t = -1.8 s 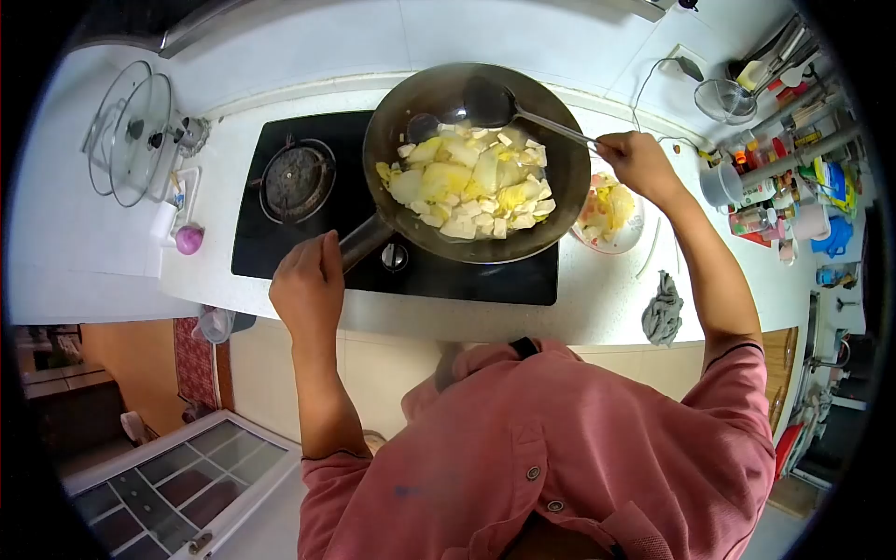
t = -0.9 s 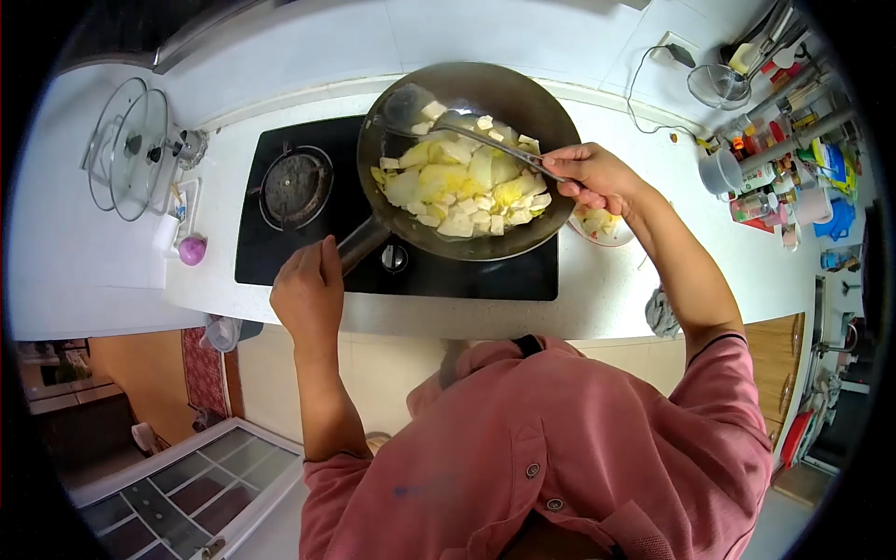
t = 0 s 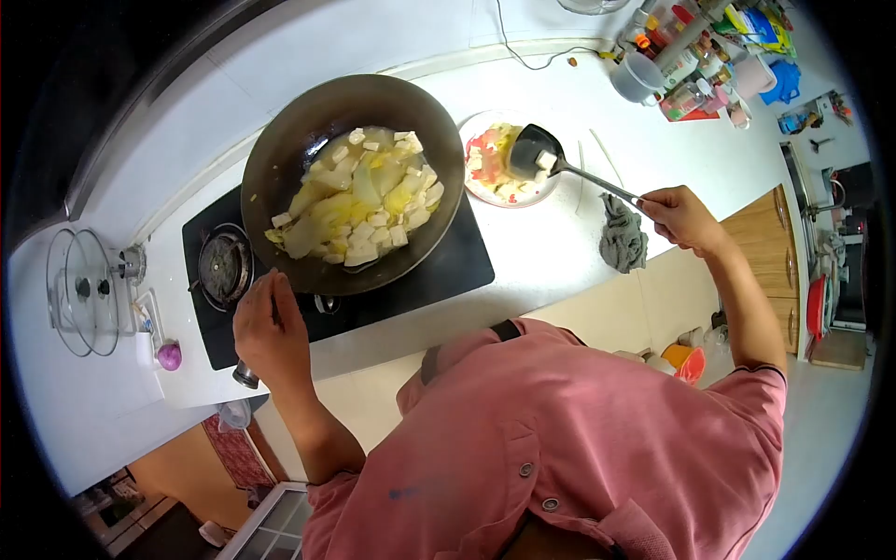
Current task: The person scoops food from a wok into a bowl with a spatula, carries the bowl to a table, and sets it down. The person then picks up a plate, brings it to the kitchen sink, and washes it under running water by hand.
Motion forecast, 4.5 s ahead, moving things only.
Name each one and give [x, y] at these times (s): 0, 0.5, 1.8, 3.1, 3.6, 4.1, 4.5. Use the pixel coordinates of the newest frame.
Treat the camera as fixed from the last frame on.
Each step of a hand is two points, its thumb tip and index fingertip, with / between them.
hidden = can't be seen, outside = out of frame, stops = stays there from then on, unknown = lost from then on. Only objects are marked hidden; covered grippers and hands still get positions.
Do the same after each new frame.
long metal spatula: [574, 171] [572, 160] [422, 160] [522, 114] [559, 165] [579, 152] [573, 170]
left hand: [277, 280]/[273, 277] [284, 277]/[280, 274] [238, 321]/[243, 334] [242, 318]/[248, 341] stops
right hand: [646, 205]/[641, 211] [645, 205]/[642, 195] [504, 141]/[504, 148] [626, 151]/[615, 160] [613, 205]/[606, 215] [634, 220]/[638, 209] [631, 228]/[633, 216]

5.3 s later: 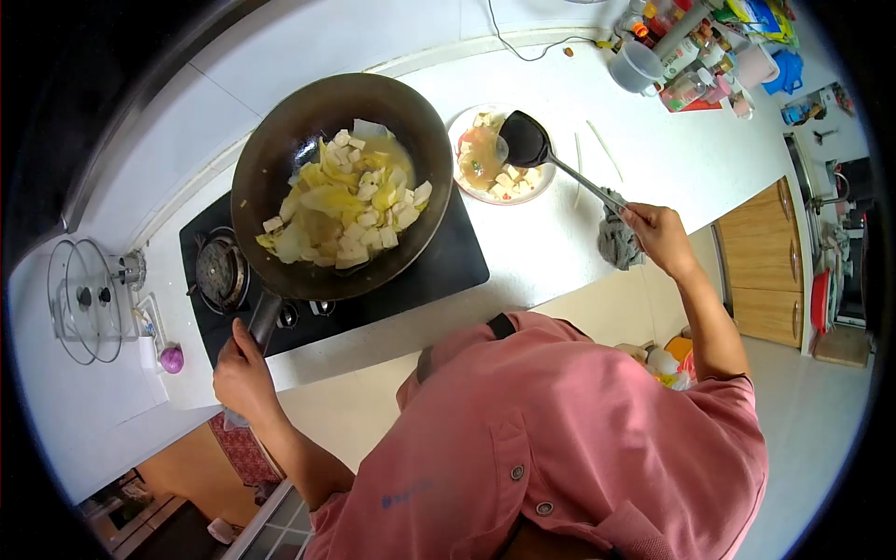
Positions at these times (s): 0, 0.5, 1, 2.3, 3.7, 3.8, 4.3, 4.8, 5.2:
long metal spatula: [563, 167] [548, 167] [566, 162] [577, 159] [549, 177] [545, 174] [560, 160] [597, 152] [580, 170]
left hand: [237, 321]/[243, 347] [237, 322]/[244, 351] [255, 330]/[253, 323] [509, 258]/[500, 262] [491, 264]/[483, 268] [491, 264]/[483, 267] [490, 264]/[481, 269] [486, 243]/[483, 237] [491, 206]/[488, 198]
right hand: [626, 212]/[625, 214] [613, 206]/[611, 222] [633, 211]/[632, 206] [643, 207]/[641, 203] [617, 204]/[613, 212] [614, 203]/[610, 212] [633, 203]/[626, 211] [659, 214]/[662, 205] [641, 236]/[638, 232]

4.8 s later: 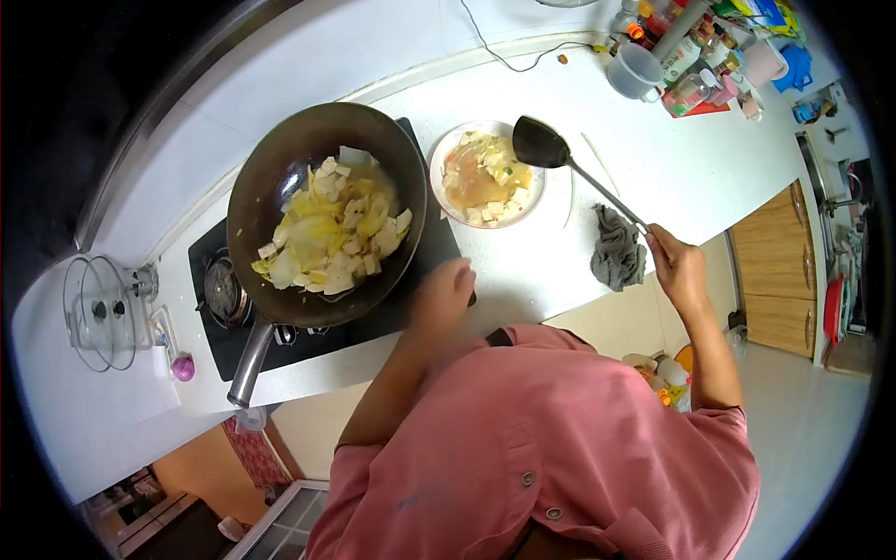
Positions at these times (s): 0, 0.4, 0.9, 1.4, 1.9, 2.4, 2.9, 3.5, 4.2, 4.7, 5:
long metal spatula: [582, 172] [567, 191] [568, 177] [559, 164] [496, 128] [364, 127] [388, 152] [335, 246] [344, 245] [354, 220] [362, 222]
left hand: [467, 270]/[466, 262] [477, 229]/[474, 220] [450, 216]/[444, 208] [476, 204]/[471, 190] [459, 281]/[465, 255] [220, 361]/[212, 356] [228, 355]/[237, 372] [227, 353]/[239, 376] [229, 356]/[238, 373] stops
right hand: [649, 238]/[654, 227] [630, 260]/[629, 255] [630, 245]/[622, 245] [623, 226]/[615, 228] [598, 195]/[588, 193] [460, 112]/[434, 102] [446, 111]/[443, 110] [379, 241]/[395, 250] [419, 247]/[433, 267] [449, 232]/[462, 251] [468, 237]/[480, 259]

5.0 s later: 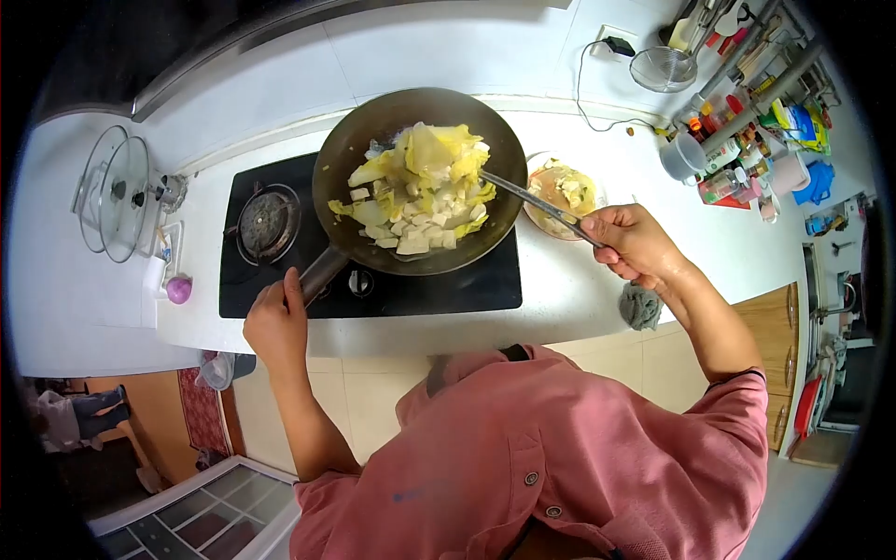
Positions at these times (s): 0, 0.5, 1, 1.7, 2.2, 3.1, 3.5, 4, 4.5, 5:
long metal spatula: [501, 183] [611, 147] [616, 216] [624, 193] [621, 183] [600, 195] [614, 148] [509, 129] [444, 182] [442, 185]
right hand: [585, 220]/[587, 241] [694, 210]/[687, 230] [662, 250]/[660, 264] [670, 205]/[678, 210] [684, 220]/[675, 211] [664, 253]/[659, 238] [680, 226]/[676, 215] [584, 132]/[594, 137] [494, 185]/[490, 184] [524, 212]/[514, 214]

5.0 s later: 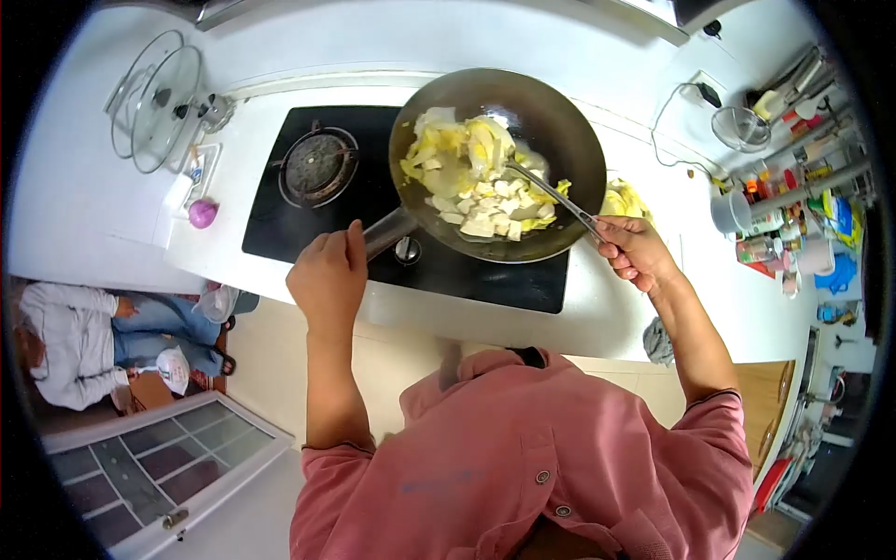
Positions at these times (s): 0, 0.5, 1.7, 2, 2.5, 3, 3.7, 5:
long metal spatula: [529, 176] [570, 184] [687, 246] [692, 245] [690, 273] [695, 225] [592, 201] [589, 185]
right hand: [603, 227]/[591, 225] [638, 246]/[627, 246] [709, 316]/[710, 306] [710, 315]/[716, 302] [713, 346]/[713, 339] [722, 310]/[719, 302] [663, 208]/[653, 208] [663, 246]/[649, 238]

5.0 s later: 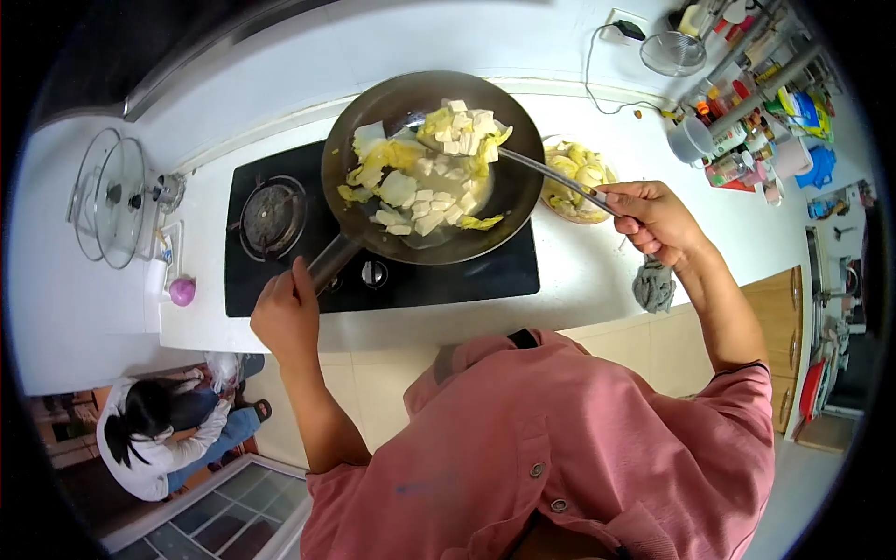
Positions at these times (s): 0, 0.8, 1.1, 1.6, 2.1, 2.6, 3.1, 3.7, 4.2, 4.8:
long metal spatula: [521, 160] [626, 191] [625, 196] [632, 183] [655, 178] [633, 190] [636, 191] [631, 199] [511, 102] [540, 109]
right hand: [616, 198]/[599, 194] [667, 244]/[658, 239] [656, 252]/[649, 247] [659, 250]/[661, 237] [679, 254]/[683, 236] [671, 269]/[672, 242] [678, 273]/[681, 250] [684, 278]/[682, 257] [581, 126]/[576, 122] [600, 79]/[606, 83]

